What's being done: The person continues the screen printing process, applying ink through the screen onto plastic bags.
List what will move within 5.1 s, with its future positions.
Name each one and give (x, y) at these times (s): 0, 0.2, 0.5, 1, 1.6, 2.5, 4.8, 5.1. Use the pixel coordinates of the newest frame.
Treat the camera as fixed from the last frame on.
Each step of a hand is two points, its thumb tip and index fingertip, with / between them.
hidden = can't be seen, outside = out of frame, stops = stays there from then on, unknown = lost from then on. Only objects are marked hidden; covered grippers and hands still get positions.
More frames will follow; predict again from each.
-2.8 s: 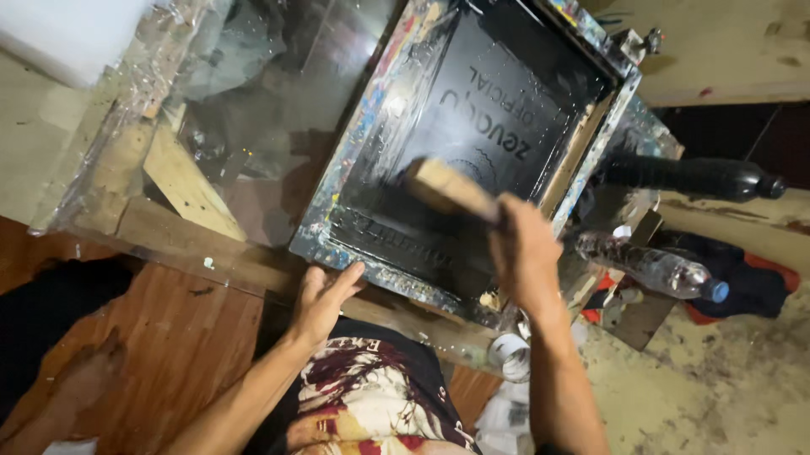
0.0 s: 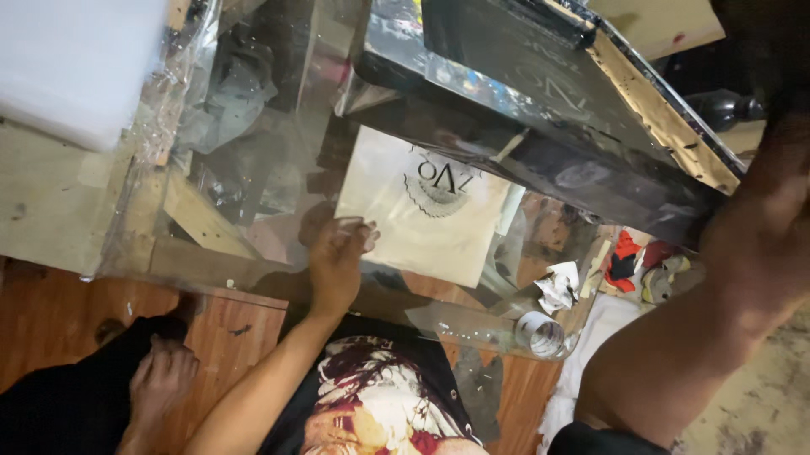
wooden squeegee: hidden hidden (772, 76) (513, 208) (511, 17) (453, 217) hidden hidden
paint-stained screen printing frame: hidden (543, 99) (523, 117) (468, 132) (446, 142) (451, 141) (532, 99) (537, 100)
clear printed plastic bag: (430, 190) (402, 183) (250, 138) (160, 231) hidden hidden hidden hidden
clear printed plastic bag: hidden hidden (419, 235) hidden hidden hidden (431, 187) (362, 182)
left hand: (364, 228)/(365, 223) (319, 211)/(298, 194) (150, 233)/(99, 215) (380, 313)/(345, 283) (371, 298)/(333, 300) (363, 280)/(350, 272) (360, 228)/(375, 235) (238, 203)/(222, 183)

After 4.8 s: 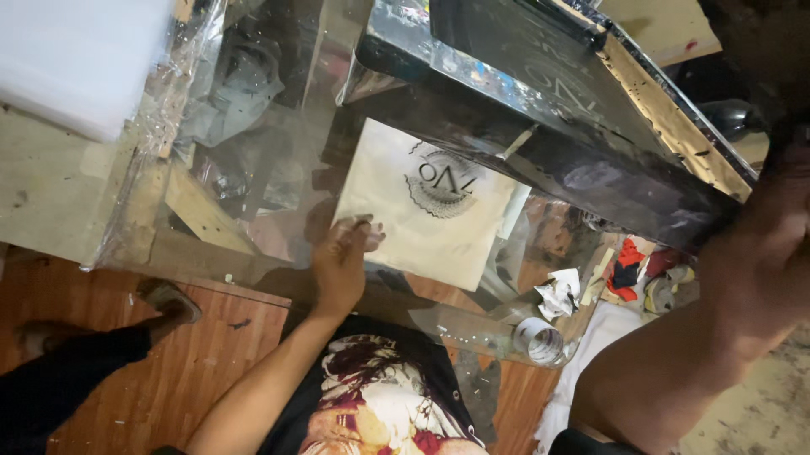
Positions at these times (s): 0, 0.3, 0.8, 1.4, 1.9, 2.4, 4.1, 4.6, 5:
wooden squeegee: hidden hidden (594, 231) (474, 233) (509, 60) (454, 232) hidden hidden hidden
paint-stained screen printing frame: (544, 101) (549, 102) (499, 137) (472, 139) (456, 148) (459, 144) hidden (544, 107) (548, 108)
clear printed plastic bag: (437, 187) (367, 180) (169, 130) (171, 127) (171, 127) hidden hidden hidden hidden
left hand: (363, 227)/(378, 234) (241, 197)/(225, 176) (121, 244)/(20, 267) (372, 306)/(344, 292) (356, 284)/(348, 289) (354, 273)/(341, 263) (346, 235)/(323, 205) (359, 220)/(352, 217) (333, 217)/(336, 193)
right hand: (783, 156)/(779, 141) (779, 165)/(760, 149) (629, 263)/(669, 245) (482, 239)/(477, 215) (507, 81)/(510, 41) (450, 250)/(452, 211) unknown

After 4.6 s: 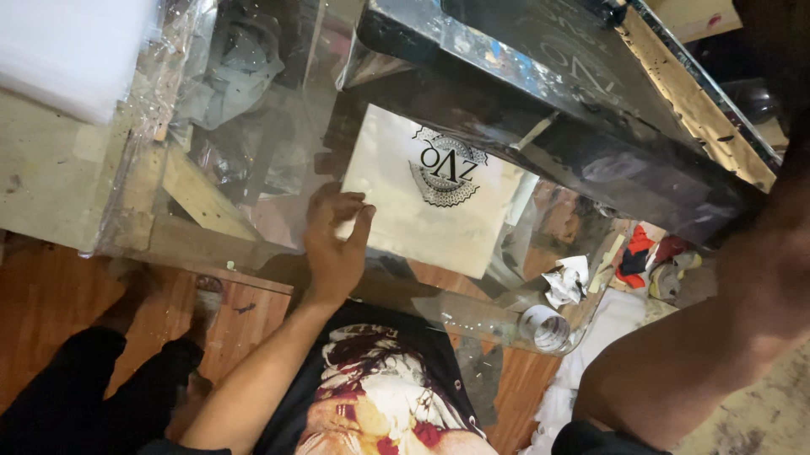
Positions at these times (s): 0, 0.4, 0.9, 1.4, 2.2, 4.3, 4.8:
wooden squeegee: hidden hidden (666, 180) (534, 163) (489, 159) hidden hidden
paint-stained screen printing frame: (563, 88) (571, 89) (536, 104) (482, 123) (470, 132) hidden hidden
clear printed plastic bag: (440, 174) (433, 171) (221, 109) (201, 145) (201, 145) hidden hidden
left hand: (366, 209)/(359, 205) (340, 206)/(343, 181) (139, 221)/(7, 218) (381, 299)/(358, 285) (372, 290)/(353, 268) (357, 218)/(335, 195) (372, 212)/(362, 197)
right hand: (782, 150)/(809, 184) (804, 143)/outside (694, 241)/(761, 210) (541, 182)/(552, 151) (488, 181)/(484, 145) unknown

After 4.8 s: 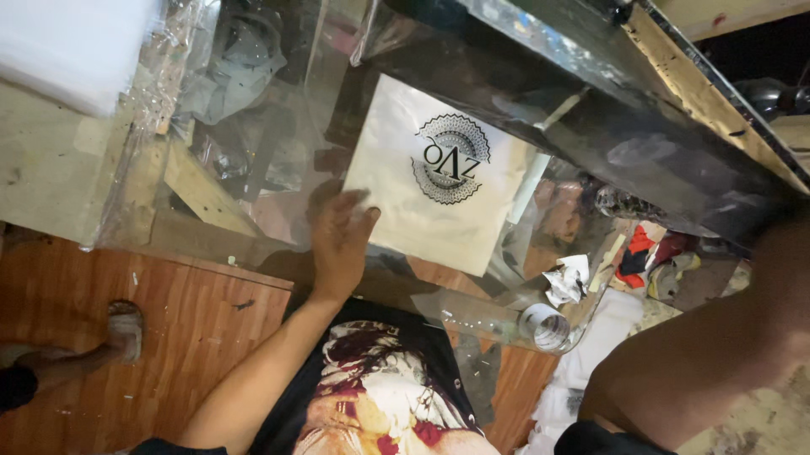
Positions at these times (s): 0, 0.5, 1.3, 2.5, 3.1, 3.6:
wooden squeegee: hidden hidden (492, 242) (459, 206) (502, 59) (516, 114)
paint-stained screen printing frame: hidden (572, 89) (484, 128) (467, 117) (462, 127) (472, 119)
clear printed plastic bag: (445, 162) (379, 152) (197, 94) stops
left hand: (373, 209)/(363, 194) (239, 187)/(229, 161) (375, 306)/(355, 272) (360, 254)/(343, 240) (362, 257)/(358, 256) (376, 280)/(347, 274)

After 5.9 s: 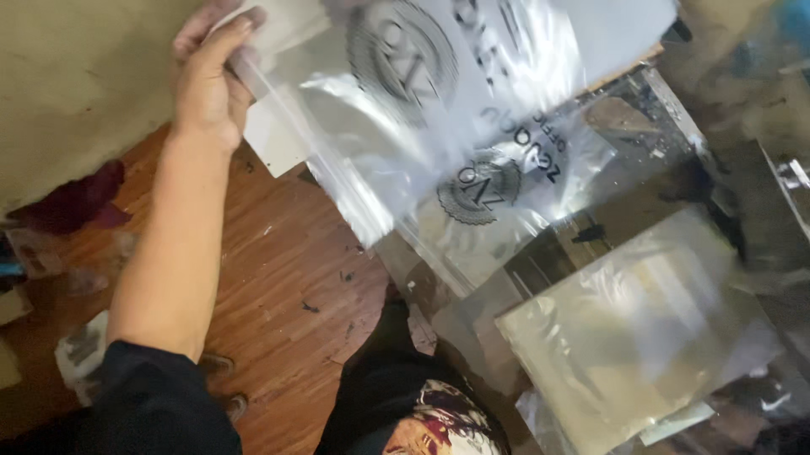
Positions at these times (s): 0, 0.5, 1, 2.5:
wooden squeegee: hidden hidden (737, 416) (613, 367)
paint-stained screen printing frame: hidden hidden (708, 299) (633, 305)
clear printed plastic bag: (424, 70) (381, 62) hidden hidden
left hand: (256, 26)/(240, 9) (296, 92)/(284, 88) (525, 340)/(527, 293) (489, 349)/(479, 336)

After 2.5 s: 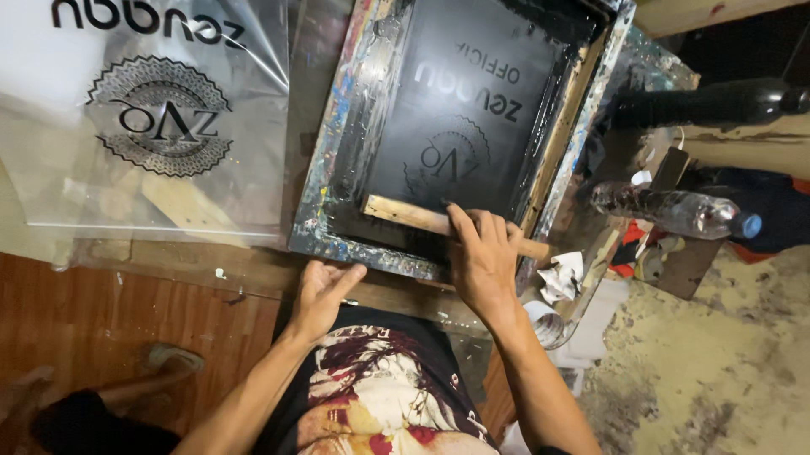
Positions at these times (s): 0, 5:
left hand: (355, 274)/(343, 262) outside

